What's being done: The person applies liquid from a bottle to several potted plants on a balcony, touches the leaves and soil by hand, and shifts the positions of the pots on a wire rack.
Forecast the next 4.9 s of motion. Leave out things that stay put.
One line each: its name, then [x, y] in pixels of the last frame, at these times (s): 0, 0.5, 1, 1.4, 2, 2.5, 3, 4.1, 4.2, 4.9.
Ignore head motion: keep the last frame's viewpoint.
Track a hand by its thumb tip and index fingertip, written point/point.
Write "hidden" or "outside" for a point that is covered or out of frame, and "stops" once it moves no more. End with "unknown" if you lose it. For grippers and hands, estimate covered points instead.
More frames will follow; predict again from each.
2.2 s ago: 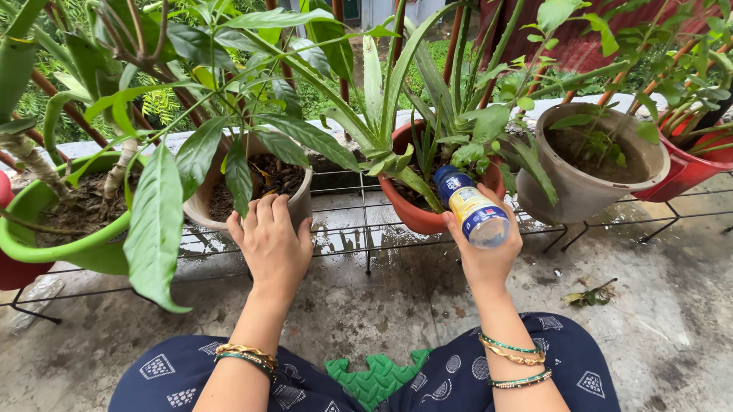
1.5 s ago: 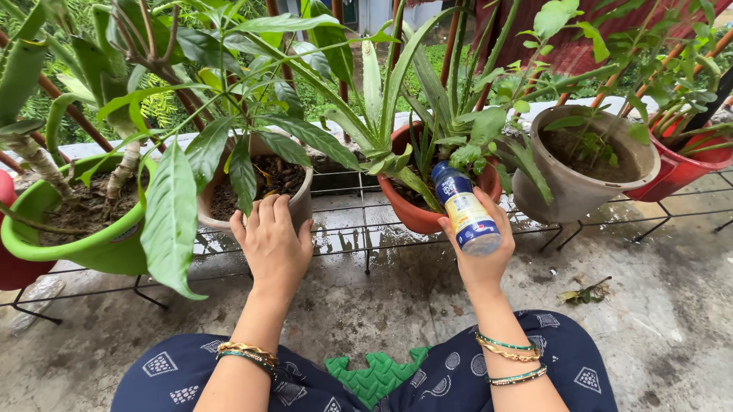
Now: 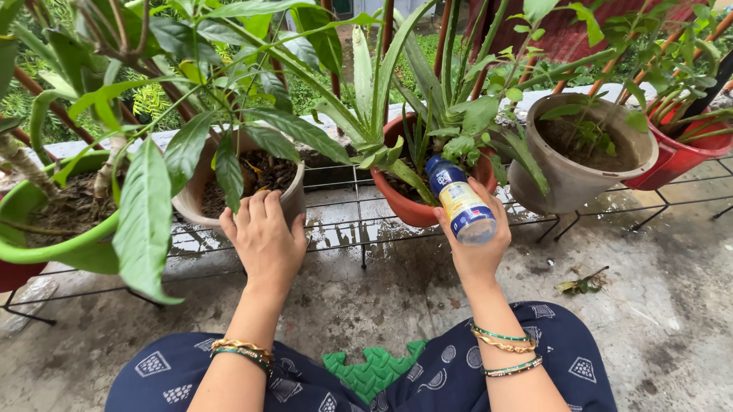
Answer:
plastic bottle with blue cap: [460, 200] [459, 201] [459, 202] [462, 201] [458, 202] [461, 202] [461, 204] [249, 231] [217, 224] outside
left hand: [299, 217]/[275, 193] [298, 218]/[274, 193] [297, 219]/[273, 193] [298, 220]/[274, 194] [298, 222]/[274, 193] [298, 219]/[275, 195] [300, 221]/[276, 193] [218, 234]/[211, 200] [190, 231]/[184, 196] [21, 228]/outside
right hand: [437, 209]/[470, 184] [435, 209]/[469, 184] [434, 211]/[469, 184] [436, 210]/[470, 183] [433, 212]/[467, 185] [437, 211]/[470, 185] [436, 214]/[471, 185] [266, 245]/[247, 198] [243, 240]/[224, 195] [172, 204]/[180, 187]

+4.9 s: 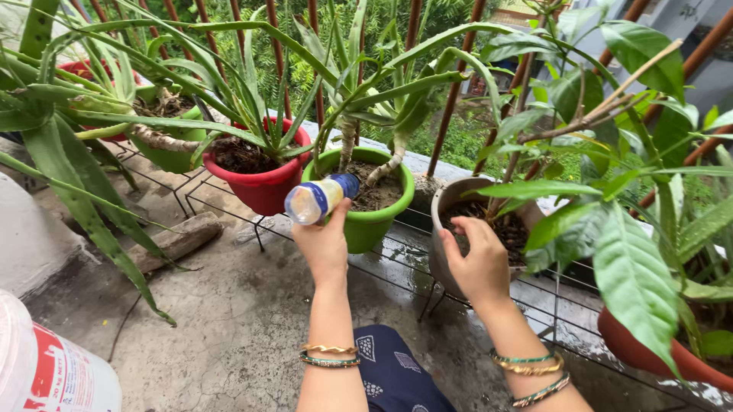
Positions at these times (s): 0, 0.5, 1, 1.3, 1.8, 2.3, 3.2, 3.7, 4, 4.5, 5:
plastic bottle with blue cap: [322, 196] [323, 193] [326, 193] [330, 193] [331, 192] [322, 193] [334, 179] [336, 182] [339, 182] [349, 180] [400, 202]
left hand: [347, 199]/[330, 188] [348, 196]/[330, 184] [351, 195]/[332, 186] [355, 195]/[337, 187] [354, 196]/[338, 187] [348, 193]/[328, 184] [361, 186]/[342, 177] [360, 183]/[344, 180] [361, 185]/[346, 181] [373, 189]/[353, 180] [392, 204]/[381, 178]
right hand: [445, 232]/[456, 221] [432, 246]/[451, 238] [434, 248]/[451, 236] [436, 248]/[451, 238] [436, 249]/[451, 237] [437, 249]/[451, 239] [438, 247]/[452, 237] [440, 248]/[454, 237] [439, 247]/[454, 236] [438, 248]/[452, 236] [441, 240]/[460, 209]

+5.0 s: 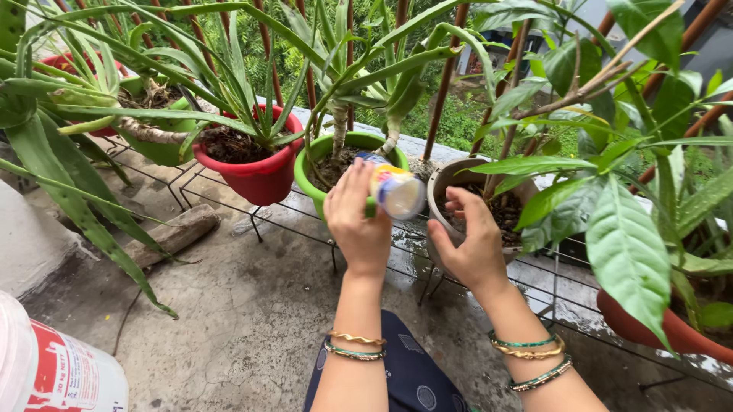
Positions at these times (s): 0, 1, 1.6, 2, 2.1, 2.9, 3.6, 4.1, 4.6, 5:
plastic bottle with blue cap: [387, 185] outside outside outside outside outside outside outside outside outside
left hand: [379, 188]/[366, 162] [555, 317]/[576, 272] [526, 317]/[530, 251] [531, 317]/[534, 252] [530, 317]/[533, 252] [538, 319]/[552, 262] [633, 372]/[687, 328] [644, 397]/[717, 345] [643, 401]/[711, 345] [657, 409]/[714, 347]
right hand: [433, 222]/[451, 190] [697, 371]/outside outside outside outside outside [722, 370]/outside [709, 377]/outside [718, 378]/outside [718, 381]/outside

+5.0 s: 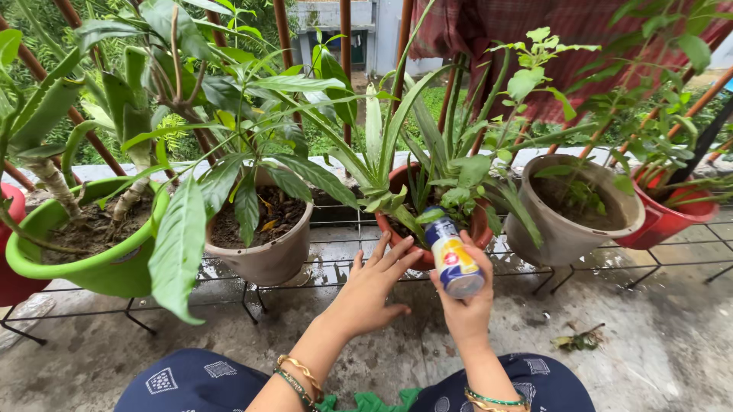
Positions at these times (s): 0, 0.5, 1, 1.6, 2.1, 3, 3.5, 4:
plastic bottle with blue cap: [452, 255] [452, 257] [450, 252] [462, 255] [532, 265] [405, 324] [404, 326] [410, 335]
left hand: [406, 315]/[420, 252] [406, 316]/[421, 253] [406, 300]/[422, 251] [416, 219]/[418, 216] [420, 238]/[424, 235] [431, 259]/[430, 236] [406, 234]/[422, 206] [418, 202]/[414, 195]
right hand: [432, 275]/[462, 248] [432, 274]/[463, 245] [430, 271]/[460, 242] [440, 273]/[477, 244] [566, 275]/[551, 258] [417, 310]/[401, 322] [412, 311]/[396, 324] [410, 254]/[408, 249]

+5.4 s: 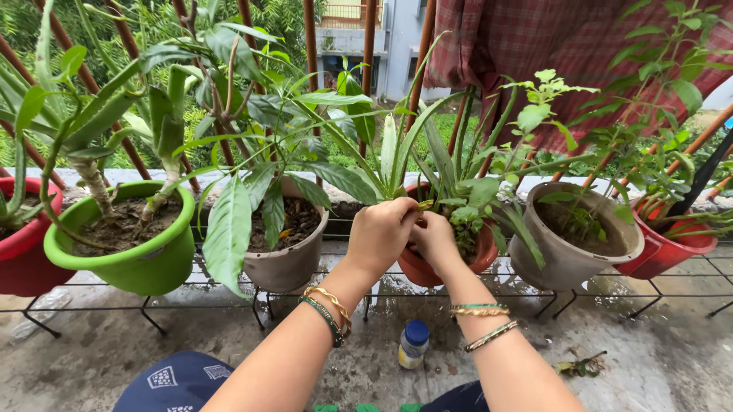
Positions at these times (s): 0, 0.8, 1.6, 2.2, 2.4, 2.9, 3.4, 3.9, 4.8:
left hand: [417, 211]/[414, 209] [418, 211]/[415, 208] [418, 210]/[415, 204] [419, 208]/[417, 202] [420, 211]/[417, 204] [419, 211]/[417, 199] [408, 253]/[418, 240] [404, 264]/[415, 247] [399, 236]/[401, 239]
right hand: [404, 220]/[401, 223] [407, 225]/[411, 217] [410, 217]/[409, 215] [419, 224]/[415, 219] [418, 228]/[413, 227] [411, 225]/[410, 218] [409, 229]/[407, 216] [407, 219]/[406, 220] [417, 223]/[413, 218]

